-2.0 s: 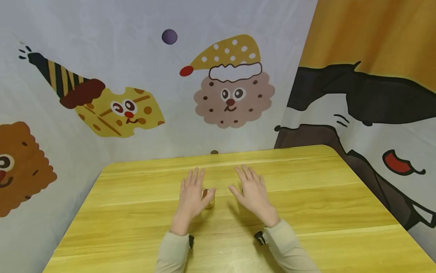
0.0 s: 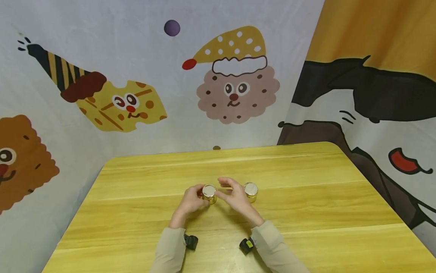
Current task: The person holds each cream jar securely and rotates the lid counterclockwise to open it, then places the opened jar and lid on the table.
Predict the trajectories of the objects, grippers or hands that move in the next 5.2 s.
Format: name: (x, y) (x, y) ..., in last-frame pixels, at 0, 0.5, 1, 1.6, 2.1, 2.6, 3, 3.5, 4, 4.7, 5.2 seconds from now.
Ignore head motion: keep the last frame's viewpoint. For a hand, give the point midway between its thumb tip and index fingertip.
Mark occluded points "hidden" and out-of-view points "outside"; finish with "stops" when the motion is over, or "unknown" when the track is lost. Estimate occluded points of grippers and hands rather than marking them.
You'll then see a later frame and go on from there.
gold cream jar with white inner top: (210, 197) (210, 196) (212, 192) (216, 187) (223, 188) (227, 188) stops
gold lid with white lining: (209, 190) (209, 189) (211, 185) (217, 181) (223, 180) (228, 181) stops
left hand: (210, 196) (212, 196) (214, 192) (219, 189) (225, 188) (229, 189) stops
right hand: (218, 187) (217, 187) (219, 184) (222, 181) (225, 181) (227, 183) (228, 185) (228, 187) (228, 185) stops

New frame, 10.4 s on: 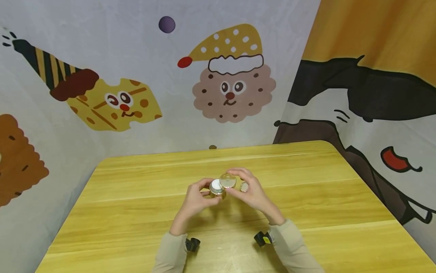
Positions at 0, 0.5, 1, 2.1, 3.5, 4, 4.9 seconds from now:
gold cream jar with white inner top: (217, 189) (211, 187) (206, 187) (202, 189) stops
gold lid with white lining: (228, 180) (234, 180) (244, 179) (268, 181) (278, 186) (280, 187) (278, 190)
left hand: (220, 191) (213, 190) (208, 190) (203, 192) stops
right hand: (227, 182) (235, 182) (245, 180) (270, 183) (278, 188) (279, 187) (276, 192)

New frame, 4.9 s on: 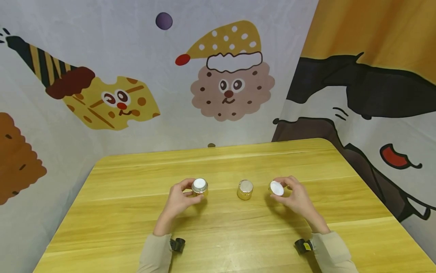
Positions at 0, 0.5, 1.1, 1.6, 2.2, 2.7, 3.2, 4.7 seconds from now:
gold lid with white lining: (277, 188) (276, 193) (275, 198) stops
left hand: (201, 191) (202, 191) (202, 191) (202, 190) (202, 191) (201, 191) (201, 192) (198, 199)
right hand: (275, 190) (274, 197) (273, 202) stops

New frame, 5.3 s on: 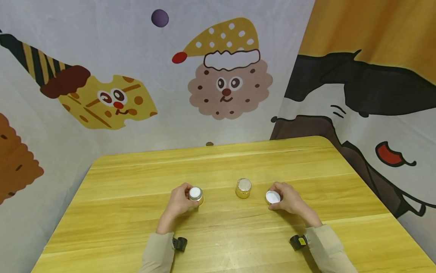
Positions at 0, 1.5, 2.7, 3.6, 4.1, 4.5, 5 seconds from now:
left hand: (197, 199) (226, 186) (239, 189) (245, 190) (245, 190) (245, 190) (240, 190)

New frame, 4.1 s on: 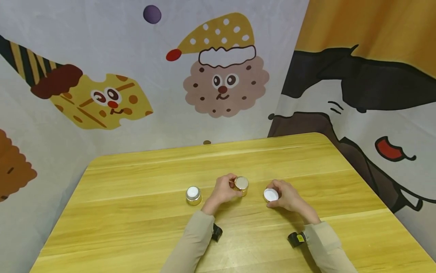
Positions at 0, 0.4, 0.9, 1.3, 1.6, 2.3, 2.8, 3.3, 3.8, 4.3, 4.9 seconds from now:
gold cream jar with shiny lid: (240, 186) (240, 186) (234, 184) (229, 182) (225, 180) (220, 175) (219, 171) (216, 166) (216, 166) (214, 162) (214, 160)
left hand: (243, 188) (242, 188) (237, 188) (231, 186) (227, 184) (221, 179) (220, 174) (218, 169) (218, 168) (216, 165) (215, 163)

